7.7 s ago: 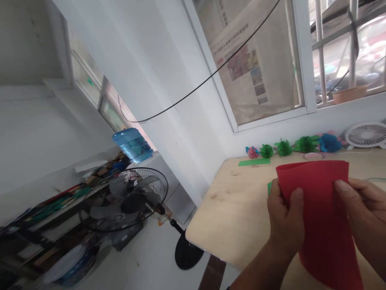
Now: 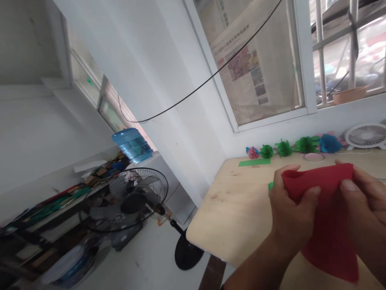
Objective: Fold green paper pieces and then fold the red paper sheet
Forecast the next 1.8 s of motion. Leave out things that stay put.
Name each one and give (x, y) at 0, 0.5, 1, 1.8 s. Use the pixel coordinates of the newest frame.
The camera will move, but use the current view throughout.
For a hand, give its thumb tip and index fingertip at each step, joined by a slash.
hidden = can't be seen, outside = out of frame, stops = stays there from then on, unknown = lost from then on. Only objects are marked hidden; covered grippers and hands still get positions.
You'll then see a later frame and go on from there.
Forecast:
left hand: (316, 189)/(297, 169) (320, 191)/(298, 169) (313, 181)/(307, 179) (313, 183)/(306, 182)
right hand: (345, 185)/(350, 166) (348, 184)/(344, 171) (353, 185)/(347, 169) (352, 187)/(339, 179)

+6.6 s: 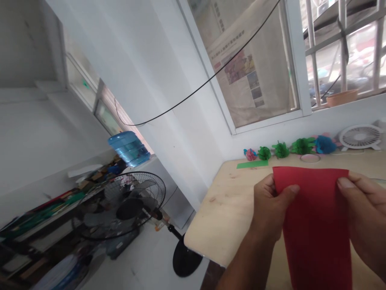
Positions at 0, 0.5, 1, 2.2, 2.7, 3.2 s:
red paper sheet: (316, 228) (313, 228) (315, 229) (314, 233) (316, 235) (319, 241)
left hand: (305, 186)/(299, 178) (304, 186)/(299, 179) (307, 186)/(303, 180) (307, 191)/(300, 184) (309, 193)/(302, 186) (318, 199)/(312, 192)

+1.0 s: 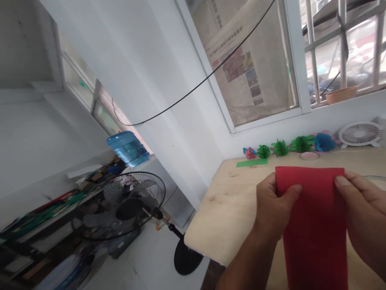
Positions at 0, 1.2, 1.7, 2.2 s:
red paper sheet: (314, 228) (313, 233) (315, 234) (318, 240)
left hand: (306, 185)/(302, 179) (306, 190)/(299, 183) (308, 192)/(301, 185) (317, 198)/(311, 191)
right hand: (333, 181)/(326, 183) (333, 187)/(334, 196) (341, 193)/(336, 196) (350, 206)/(353, 198)

